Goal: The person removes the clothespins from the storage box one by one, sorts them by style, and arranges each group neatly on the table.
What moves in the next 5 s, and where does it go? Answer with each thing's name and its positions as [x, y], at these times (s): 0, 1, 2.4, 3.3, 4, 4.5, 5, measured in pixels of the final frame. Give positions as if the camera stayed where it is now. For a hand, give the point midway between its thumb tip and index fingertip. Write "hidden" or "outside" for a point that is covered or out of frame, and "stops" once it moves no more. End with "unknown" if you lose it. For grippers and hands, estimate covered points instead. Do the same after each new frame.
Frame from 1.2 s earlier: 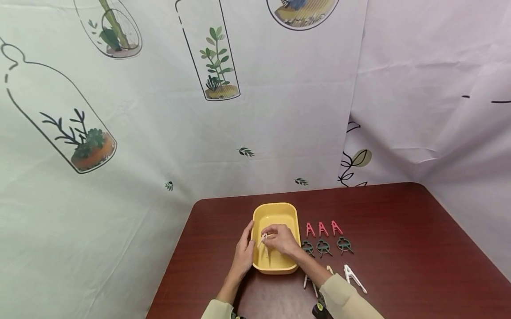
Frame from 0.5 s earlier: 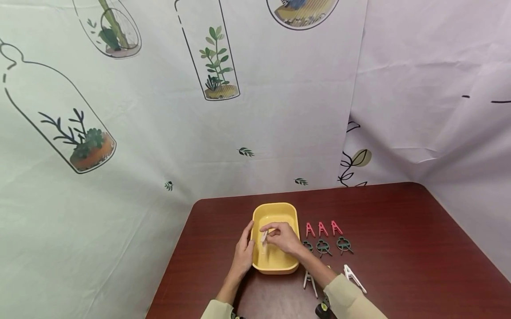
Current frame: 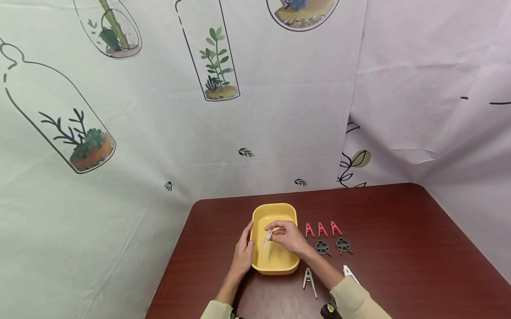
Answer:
pale pink long clothespin: [268, 237] [283, 228] [312, 228] [334, 237] [354, 248] [360, 256] [365, 265]
right hand: [265, 237] [284, 225] [316, 225] [337, 232] [355, 238] [358, 246] [363, 257]

